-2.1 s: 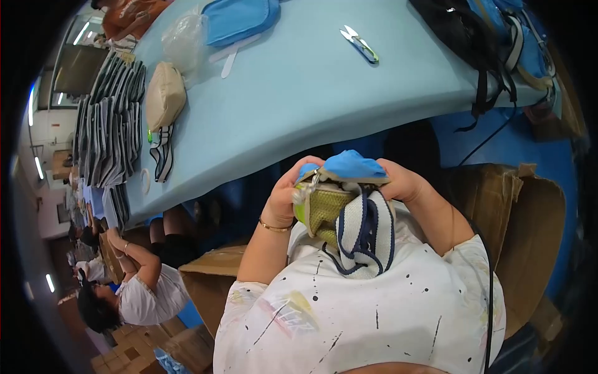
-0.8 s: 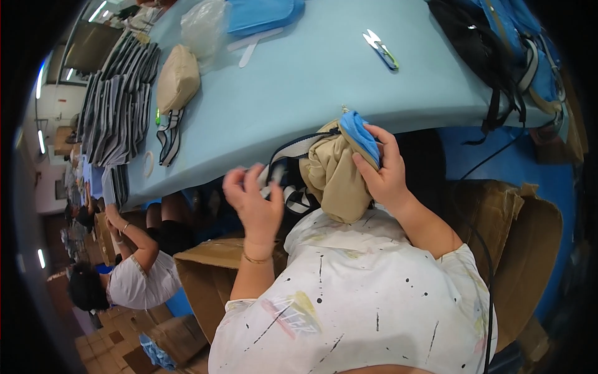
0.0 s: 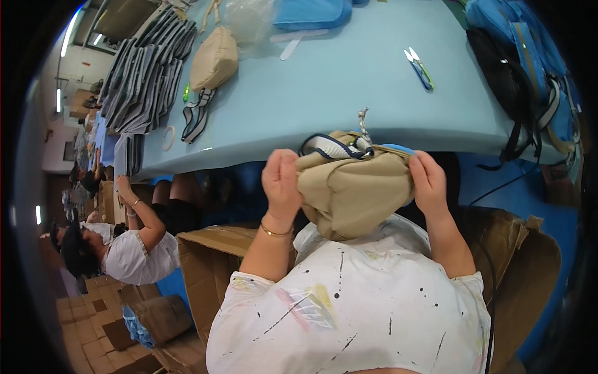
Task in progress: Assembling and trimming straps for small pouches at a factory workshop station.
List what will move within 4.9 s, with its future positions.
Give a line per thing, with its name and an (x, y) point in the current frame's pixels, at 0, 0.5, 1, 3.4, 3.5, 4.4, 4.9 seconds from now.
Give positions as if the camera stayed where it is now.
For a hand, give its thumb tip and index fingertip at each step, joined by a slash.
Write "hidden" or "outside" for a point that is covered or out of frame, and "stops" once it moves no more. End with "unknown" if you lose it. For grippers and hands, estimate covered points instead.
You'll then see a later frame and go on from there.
beige and green pouch with striped strap: (353, 187) (353, 186) (371, 207) (422, 165) (421, 165) (417, 193) (412, 195)
left hand: (288, 155)/(296, 163) (322, 184)/(319, 189) (331, 169)/(332, 175) (341, 207)/(340, 154) (347, 214)/(343, 156) (384, 208)/(374, 170) (389, 192)/(378, 150)
right hand: (404, 163)/(403, 154) (391, 160)/(390, 151) (376, 185)/(353, 182) (409, 177)/(397, 145) (408, 177)/(396, 145) (393, 203)/(401, 166) (384, 191)/(385, 174)

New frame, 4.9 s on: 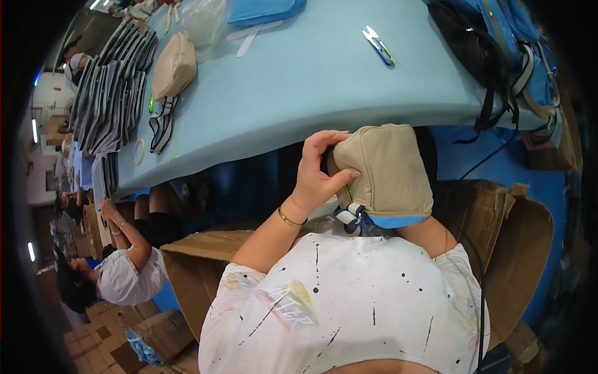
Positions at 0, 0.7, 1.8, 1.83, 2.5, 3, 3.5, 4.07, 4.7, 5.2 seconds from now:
beige and green pouch with striped strap: (383, 175) (375, 178) (289, 166) (287, 166) (298, 167) (304, 173) (313, 178) (314, 182) (325, 174) (327, 171)
left hand: (359, 175)/(342, 133) (340, 189)/(342, 171) (223, 176)/(239, 160) (221, 177)/(238, 161) (243, 166)/(261, 155) (265, 168)/(282, 166) (286, 171)/(287, 180) (307, 177)/(297, 183) (304, 173)/(295, 186) (302, 173)/(287, 168)
right hand: (353, 174)/(351, 156) (342, 205)/(338, 179) (387, 139)/(384, 127) (387, 138)/(384, 126) (354, 162)/(365, 139) (332, 166)/(335, 159) (355, 168)/(356, 149) (358, 200)/(357, 193) (362, 165)/(369, 156) (362, 172)/(366, 151)

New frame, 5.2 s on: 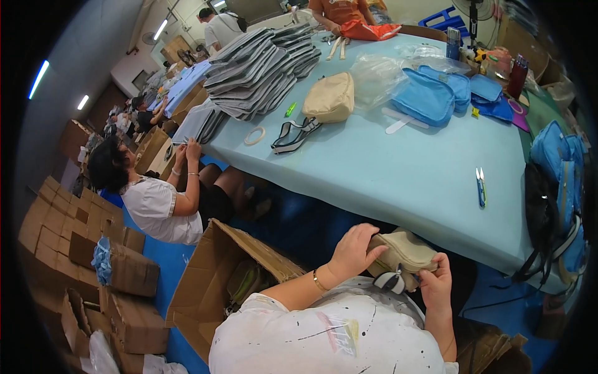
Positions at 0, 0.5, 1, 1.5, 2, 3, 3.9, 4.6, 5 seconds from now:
beige and green pouch with striped strap: (402, 258) (401, 260) (396, 264) (379, 256) (382, 254) (386, 262) (372, 259) (372, 248) (390, 248)
left hand: (386, 249)/(377, 239) (395, 272)/(395, 259) (380, 279)/(382, 268) (398, 285)/(407, 268) (396, 271)/(397, 265) (361, 259)/(358, 255) (378, 253)/(385, 247) (394, 260)/(401, 251) (401, 266)/(412, 253)
right hand: (423, 272)/(434, 258) (404, 275)/(411, 256) (420, 260)/(420, 254) (420, 251)/(424, 244) (413, 269)/(417, 261) (427, 266)/(428, 272) (393, 281)/(401, 269) (407, 283)/(415, 250) (410, 273)/(422, 254)

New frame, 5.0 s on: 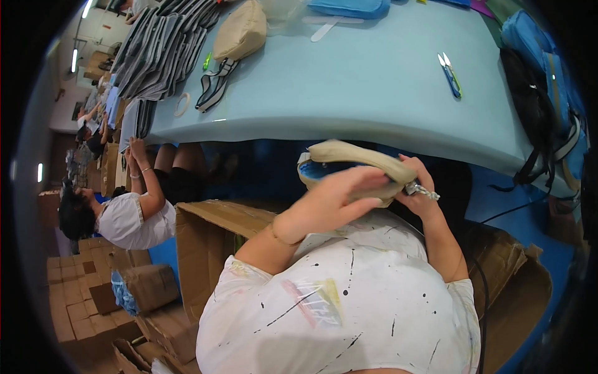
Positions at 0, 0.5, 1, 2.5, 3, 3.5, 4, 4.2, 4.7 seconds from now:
beige and green pouch with striped strap: (357, 168) (384, 179) (378, 186) (363, 95) (363, 107) (369, 142) (404, 184) (405, 190) (390, 211)
left hand: (370, 192)/(380, 173) (330, 164)/(337, 149) (345, 173)/(339, 142) unknown
right hand: (390, 191)/(398, 168) (432, 177)/(417, 160) (423, 167)/(417, 158) (425, 125)/(413, 124) (419, 143)/(412, 140) (412, 177)/(403, 150) (436, 152)/(409, 123) (428, 160)/(407, 132) (367, 108)/(339, 90)

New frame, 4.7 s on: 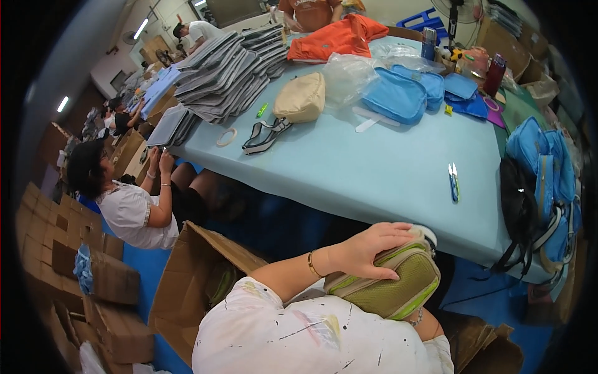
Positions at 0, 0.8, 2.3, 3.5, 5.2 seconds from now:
beige and green pouch with striped strap: (388, 276) (372, 192) (376, 185) (370, 186) (399, 188)
blue and green thread snips: (454, 182) (454, 182) (454, 182) (454, 182) (448, 211)
left hand: (393, 277)/(414, 239) (338, 134)/(339, 126) (349, 220)/(361, 222) (345, 212)/(352, 195) (421, 233)/(436, 212)
right hand: (390, 197)/(372, 178) (387, 249)/(391, 231) (387, 236)/(381, 249) (387, 236)/(380, 248) (430, 210)/(435, 211)

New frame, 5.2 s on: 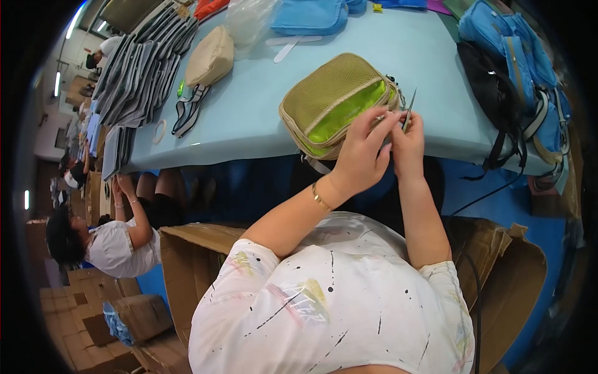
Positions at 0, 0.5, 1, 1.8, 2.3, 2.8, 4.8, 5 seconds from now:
beige and green pouch with striped strap: (338, 105) (335, 112) (375, 88) stops
blue and green thread snips: (408, 112) (401, 101) (416, 125) (412, 136) (408, 142) (394, 139) stops
left hand: (382, 146)/(390, 117) (314, 160)/(314, 147) (376, 148)/(371, 141) (374, 136)/(363, 127) (370, 131)/(364, 130) (372, 137)/(363, 128) (370, 138)/(365, 137) (372, 139)/(366, 137)
right hand: (386, 117)/(394, 116) (387, 106)/(395, 103) (406, 117)/(406, 112) (397, 141)/(405, 130) (402, 150)/(413, 134) (406, 152)/(403, 133) (401, 156)/(398, 135) (403, 155)/(398, 135)

